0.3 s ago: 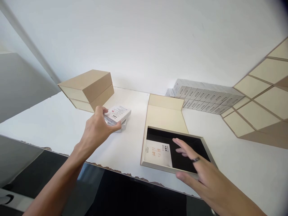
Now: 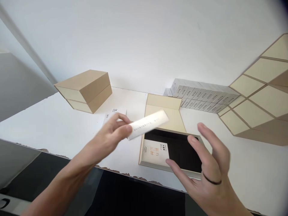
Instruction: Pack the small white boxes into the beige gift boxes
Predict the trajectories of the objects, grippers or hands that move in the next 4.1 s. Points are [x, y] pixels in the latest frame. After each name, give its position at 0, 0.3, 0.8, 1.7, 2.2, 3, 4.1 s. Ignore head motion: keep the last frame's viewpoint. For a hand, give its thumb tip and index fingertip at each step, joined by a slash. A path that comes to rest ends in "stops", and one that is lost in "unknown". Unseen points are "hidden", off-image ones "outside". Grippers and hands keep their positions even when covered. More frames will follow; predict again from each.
small white printed box: [148, 125] [157, 149] [176, 151] [152, 151] [160, 153] stops
small white printed box: [118, 113] [118, 113] [118, 113] [118, 113] [131, 120] [187, 158] hidden
small white printed box: [107, 119] [107, 119] [107, 119] [107, 119] [107, 119] [112, 121] [188, 154]
left hand: [132, 122]/[129, 125] [145, 132]/[151, 147] [175, 193]/[172, 147] [122, 127]/[106, 117] [126, 132]/[117, 116] [120, 125]/[102, 116] [166, 184]/[172, 149]
right hand: [175, 156]/[187, 135] [165, 150]/[160, 135] [171, 148]/[177, 127] [156, 161]/[152, 136] [186, 159]/[186, 139] [184, 152]/[176, 143] [191, 171]/[180, 143]

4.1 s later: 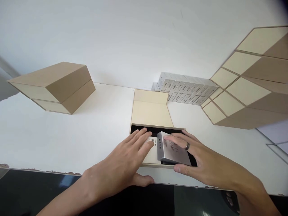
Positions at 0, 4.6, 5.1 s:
beige gift box: [157, 135] [37, 60] [34, 58]
left hand: [153, 181]/[158, 145] [46, 82]/outside [54, 88]/[3, 69]

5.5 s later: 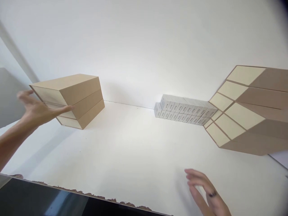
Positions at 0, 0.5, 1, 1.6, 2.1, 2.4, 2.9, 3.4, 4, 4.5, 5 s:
handful of small white boxes: [167, 102] [167, 102] [167, 102] [167, 100] [166, 101] [165, 101] [161, 101] [161, 101] [144, 115] [137, 139] [145, 140]
right hand: [188, 179]/[186, 173] [170, 108]/[178, 104] [167, 104]/[175, 101] [167, 103]/[174, 101] [164, 104]/[171, 101] [163, 104]/[170, 101] [166, 103]/[174, 101] [164, 101]/[172, 100] [143, 122]/[152, 109] [144, 139]/[150, 135] [223, 200]/[243, 192]

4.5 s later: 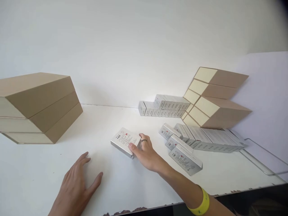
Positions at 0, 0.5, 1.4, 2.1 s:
handful of small white boxes: [126, 142] [134, 142] stops
left hand: [99, 171]/[91, 159] [140, 163]/[136, 156] [169, 106]/[166, 101] [166, 103]/[163, 99]
right hand: [132, 141]/[138, 135] [200, 177]/[212, 165] [198, 166]/[201, 162] [192, 168]/[199, 164]

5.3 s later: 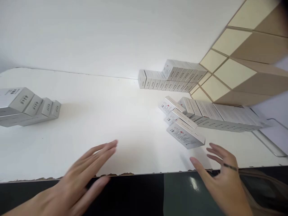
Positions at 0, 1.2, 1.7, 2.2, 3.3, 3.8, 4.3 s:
long row of small white boxes: [212, 116] [209, 114] [204, 115] [203, 115] [185, 129] [149, 111] [149, 107]
left hand: [117, 169]/[123, 141] [173, 136]/[169, 101] [176, 124]/[170, 96] [179, 123]/[171, 97] [149, 136]/[148, 104] [112, 111]/[104, 87] [114, 105]/[103, 85]
right hand: [190, 156]/[207, 143] [173, 117]/[179, 117] [266, 121]/[266, 121] [256, 111]/[257, 112] [258, 132]/[255, 135] unknown

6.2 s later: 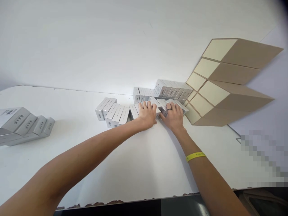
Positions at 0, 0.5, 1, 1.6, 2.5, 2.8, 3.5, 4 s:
long row of small white boxes: [144, 111] [146, 110] [147, 108] [154, 108] stops
left hand: [155, 121]/[153, 105] [156, 118]/[155, 103] [158, 116]/[160, 102] [158, 110]/[153, 97] [141, 114]/[140, 97] [144, 114]/[143, 98] [152, 114]/[148, 99] [152, 114]/[144, 98]
right hand: [161, 113]/[167, 105] [161, 114]/[169, 106] [164, 112]/[171, 105] [178, 110]/[187, 106] [175, 110]/[187, 108] [172, 112]/[184, 108] [166, 110]/[183, 106] [166, 110]/[183, 106]

